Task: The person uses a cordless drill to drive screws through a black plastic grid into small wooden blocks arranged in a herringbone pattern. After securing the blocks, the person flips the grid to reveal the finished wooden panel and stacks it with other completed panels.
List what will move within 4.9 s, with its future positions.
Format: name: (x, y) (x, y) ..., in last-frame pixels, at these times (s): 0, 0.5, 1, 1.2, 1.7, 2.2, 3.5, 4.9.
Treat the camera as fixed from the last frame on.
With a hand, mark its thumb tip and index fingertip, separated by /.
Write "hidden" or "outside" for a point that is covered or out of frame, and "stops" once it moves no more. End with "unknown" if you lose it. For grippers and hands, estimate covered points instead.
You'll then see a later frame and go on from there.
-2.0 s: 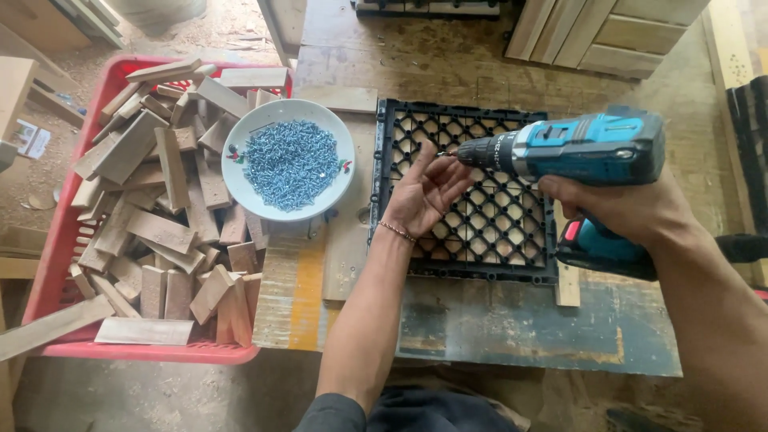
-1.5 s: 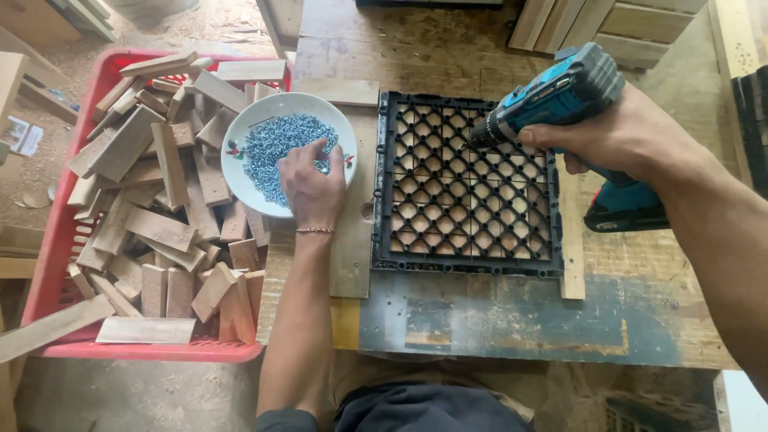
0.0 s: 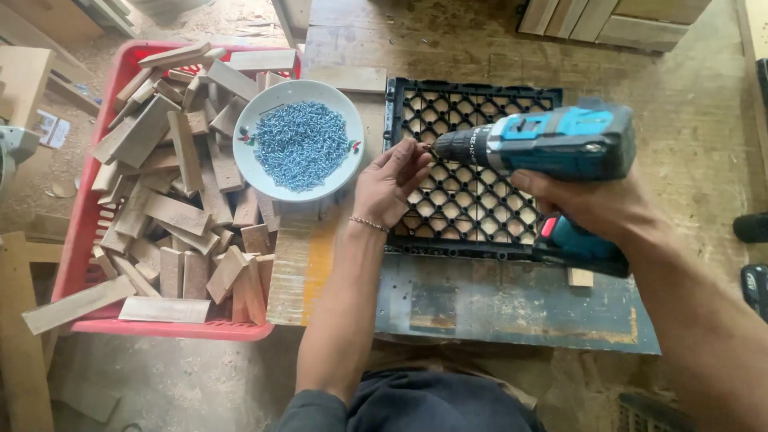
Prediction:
blue cordless drill: (558, 154) (571, 173) (550, 169) (538, 125) (483, 93) (464, 84) (628, 231) (665, 230)
left hand: (410, 145)/(415, 146) (420, 149)/(429, 147) (420, 159)/(431, 161) (417, 148)/(401, 139) (452, 185)/(405, 134) (453, 186)/(406, 137) (454, 182)/(410, 134) (434, 232)/(411, 177)
right hand: (518, 178)/(527, 171) (530, 197)/(543, 187) (527, 203)/(542, 143) (511, 152)/(530, 155) (458, 134)/(474, 125) (430, 131)/(481, 108) (622, 237)/(621, 197) (514, 263)/(546, 221)

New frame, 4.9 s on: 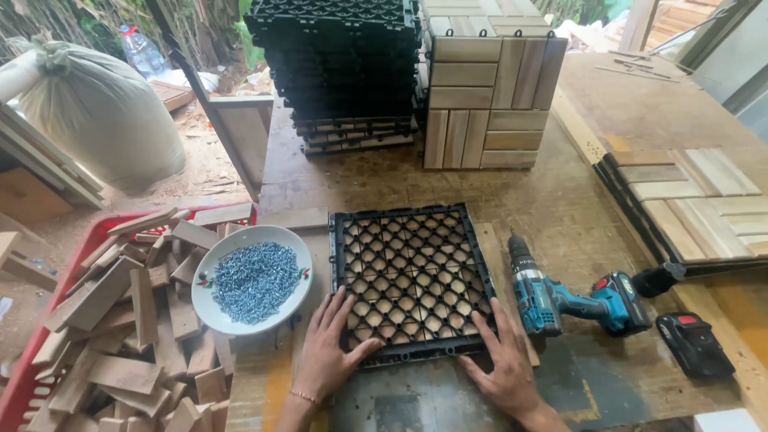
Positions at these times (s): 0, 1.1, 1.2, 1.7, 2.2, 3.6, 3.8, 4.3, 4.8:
wooden panel with black plastic grid backing: (408, 281) (408, 281) (408, 281) (408, 281) (410, 279) (418, 246) (416, 239) (418, 200) (427, 193)
left hand: (380, 342)/(353, 295) (376, 337)/(351, 296) (377, 337)/(351, 296) (374, 337)/(350, 296) (382, 372)/(364, 301) (358, 304)/(351, 263) (355, 283)/(349, 247) (330, 194)/(329, 192) (368, 214)/(312, 181)
right hand: (462, 357)/(474, 311) (461, 355)/(475, 310) (462, 355)/(474, 309) (459, 354)/(475, 309) (469, 353)/(475, 313) (510, 280)/(481, 253) (510, 266)/(487, 241) (503, 198)/(509, 187) (475, 210)/(493, 184)

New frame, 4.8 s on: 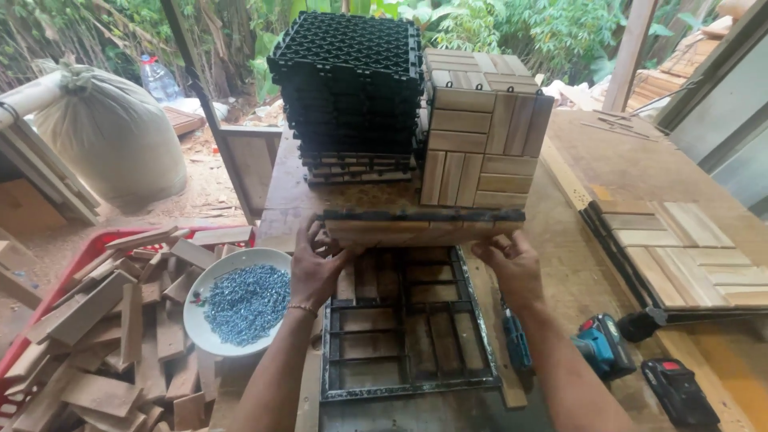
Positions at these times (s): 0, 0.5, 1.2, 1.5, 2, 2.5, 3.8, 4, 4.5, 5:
wooden panel with black plastic grid backing: (422, 228) (421, 227) (410, 289) (409, 293) (404, 297) (405, 296) (408, 306) (411, 304) (424, 302) (526, 273)
left hand: (366, 243)/(315, 210) (346, 235)/(339, 223) (347, 275)/(334, 281) (348, 282)/(340, 284) (364, 317)/(343, 291) (369, 350)/(329, 313) (371, 395)/(326, 350) (364, 381)/(317, 340) (361, 377)/(351, 351) (447, 320)/(440, 286)
right hand: (467, 246)/(485, 223) (476, 241)/(478, 226) (467, 263)/(476, 266) (461, 272)/(473, 271) (456, 295)/(462, 275) (455, 323)/(461, 294) (458, 392)/(473, 325) (462, 389)/(476, 324) (508, 360)/(510, 327) (586, 359)/(595, 327)

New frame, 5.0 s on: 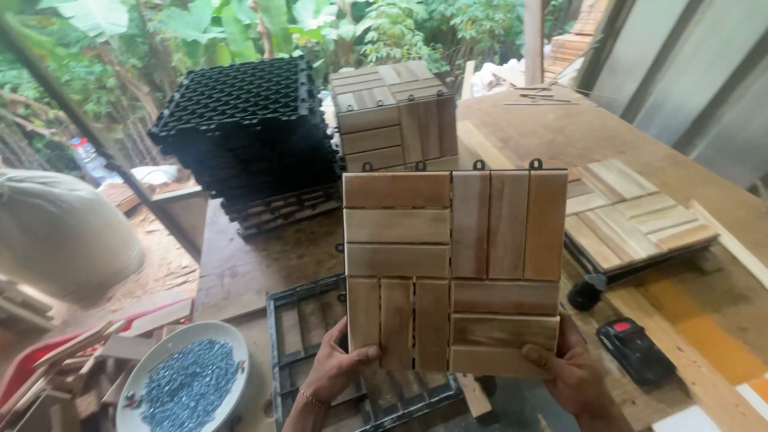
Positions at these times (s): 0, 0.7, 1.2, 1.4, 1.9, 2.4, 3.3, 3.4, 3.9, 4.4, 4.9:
wooden panel with black plastic grid backing: (451, 278) (659, 195) (630, 192) (631, 191) (630, 186) (622, 183) (524, 203) (487, 223) (366, 289) (328, 246) (343, 344)
left hand: (378, 351)/(375, 312) (575, 223)/(549, 217) (588, 223)/(561, 208) (602, 236)/(565, 211) (604, 267)/(579, 244) (605, 233)/(594, 247) (461, 272)/(445, 258) (435, 297)/(416, 288) (375, 393)/(289, 353) (309, 303)/(306, 297) (327, 414)/(325, 398)
right hand: (528, 349)/(533, 311) (681, 254)/(714, 264) (632, 240)/(662, 256) (620, 251)/(652, 259) (620, 249)/(638, 257) (592, 240)/(604, 236) (583, 272)/(586, 255) (551, 296)/(558, 272) (436, 341)/(448, 318) (358, 335)/(377, 242) outside/(419, 387)

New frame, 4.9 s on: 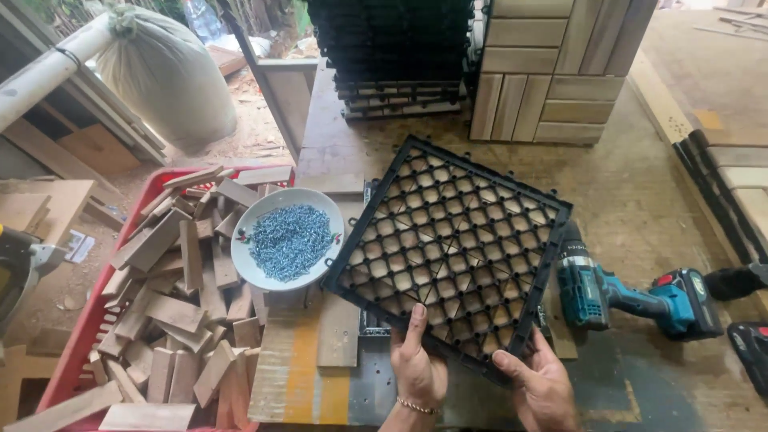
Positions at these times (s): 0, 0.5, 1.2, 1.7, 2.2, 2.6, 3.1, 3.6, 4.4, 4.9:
blue cordless drill: (612, 292) (612, 292) (612, 292) (612, 292) (612, 292) (612, 292) (612, 292) (612, 292) (602, 283) (626, 327)
wooden panel with black plastic grid backing: (450, 248) (438, 280) (444, 273) (445, 264) (442, 261) (439, 261) stops
left hand: (418, 306)/(414, 292) (427, 348)/(438, 338) (436, 350)/(444, 359) (442, 342)/(429, 362) (445, 363)/(433, 339) (425, 333)/(442, 322) (434, 328)/(440, 310) (417, 331)/(439, 322) (297, 248)/(293, 250) (366, 268)/(366, 256)
right hand: (498, 353)/(508, 313) (520, 347)/(517, 311) (514, 356)/(519, 343) (513, 343)/(517, 333) (508, 372)/(511, 349) (503, 350)/(498, 324) (502, 337)/(497, 311) (507, 347)/(500, 319) (599, 305)/(595, 247) (609, 404)/(587, 354)

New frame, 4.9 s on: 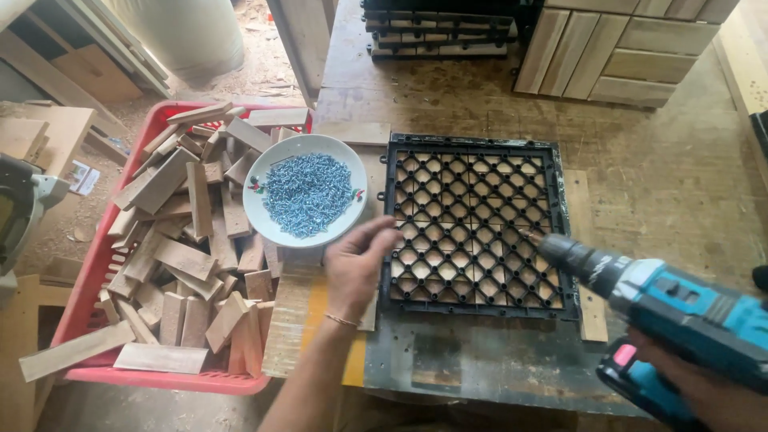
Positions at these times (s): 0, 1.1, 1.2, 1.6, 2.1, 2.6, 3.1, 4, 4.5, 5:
blue cordless drill: (678, 318) (626, 312) (611, 304) (564, 286) (532, 271) (523, 269) (559, 301) (701, 341) (708, 371) (705, 405)
small metal screw: hidden (470, 290) (467, 296) (452, 300) hidden hidden hidden hidden hidden hidden
small metal screw: hidden hidden hidden hidden hidden hidden hidden hidden (492, 278) (523, 287)
left hand: (395, 233)/(395, 220) (463, 327)/(451, 294) (451, 310)/(445, 293) (448, 310)/(446, 293) (442, 296)/(444, 290) (444, 300)/(452, 293) (448, 320)/(447, 293) (323, 208)/(316, 212) (479, 271)/(483, 266) (516, 280)/(522, 286)
right hand: (641, 392)/(627, 342) (603, 345)/(618, 276) (593, 339)/(594, 305) (563, 325)/(564, 304) (552, 308)/(552, 295) (539, 301)/(535, 273) (558, 320)/(502, 276) (663, 368)/(661, 326) (652, 391)/(662, 341) outside/(658, 336)

